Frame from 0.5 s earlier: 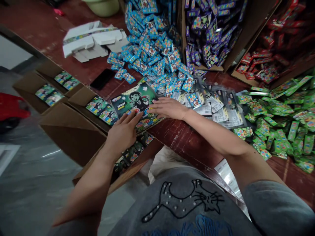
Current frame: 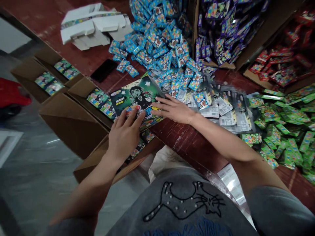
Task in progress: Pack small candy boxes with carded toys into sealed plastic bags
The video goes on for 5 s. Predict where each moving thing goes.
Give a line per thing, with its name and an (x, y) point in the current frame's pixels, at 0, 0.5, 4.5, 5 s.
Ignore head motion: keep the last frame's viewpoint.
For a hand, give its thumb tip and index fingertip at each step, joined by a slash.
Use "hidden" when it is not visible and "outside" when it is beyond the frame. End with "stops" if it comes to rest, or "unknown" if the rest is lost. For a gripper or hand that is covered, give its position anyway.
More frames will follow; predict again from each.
filled green candy display box: (138, 100) (138, 100) (146, 103) (144, 102)
left hand: (139, 127)/(146, 112) (141, 126)/(145, 113) (158, 130)/(157, 111) (160, 120)/(157, 111)
right hand: (166, 111)/(151, 113) (165, 110)/(151, 110) (200, 130)/(205, 115) (163, 124)/(171, 119)

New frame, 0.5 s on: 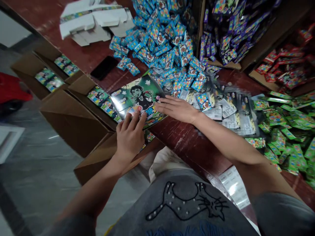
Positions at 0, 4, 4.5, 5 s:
filled green candy display box: (139, 100) (148, 103) (146, 102) (149, 104)
left hand: (142, 127)/(146, 113) (159, 131)/(158, 112) (162, 122)/(159, 112) unknown
right hand: (167, 111)/(152, 111) (202, 133)/(208, 118) (165, 125)/(173, 120) (167, 120)/(181, 112)

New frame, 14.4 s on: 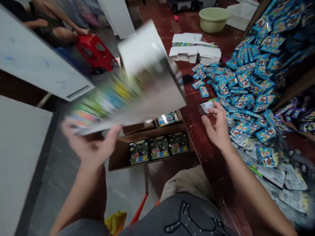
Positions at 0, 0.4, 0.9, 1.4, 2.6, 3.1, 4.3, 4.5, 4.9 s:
white and green folding display box: (135, 88) (156, 98) (166, 109) stops
white and green folding display box: (194, 48) (194, 48) (194, 48) (195, 45) (249, 41) (225, 124) (202, 132) (204, 134) (202, 137)
left hand: (123, 131)/(102, 116) (147, 119)/(151, 118) (196, 56)/(197, 49) (191, 60)/(189, 57) (222, 60)/(227, 38) (212, 93)/(210, 98) (196, 117)/(193, 107) (195, 115)/(195, 107) (193, 112)/(193, 102)
right hand: (203, 120)/(206, 113) (194, 128)/(197, 122) (190, 131)/(193, 121) (190, 128)/(192, 121) (219, 94)/(220, 87) (219, 143)/(200, 137) (215, 134)/(215, 121) (211, 128)/(212, 122) (214, 132)/(215, 124)

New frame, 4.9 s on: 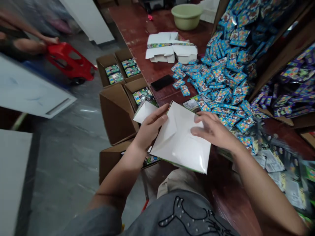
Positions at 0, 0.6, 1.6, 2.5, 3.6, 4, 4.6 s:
white and green folding display box: (182, 138) (132, 94) (159, 62) stops
white and green folding display box: (170, 47) (170, 47) (170, 47) hidden hidden (233, 181) (219, 182)
left hand: (166, 115)/(167, 105) (153, 145)/(170, 133) (199, 49)/(205, 38) unknown
right hand: (191, 132)/(193, 124) (179, 133)/(192, 102) (190, 112)/(190, 106) (185, 114)/(182, 109) unknown

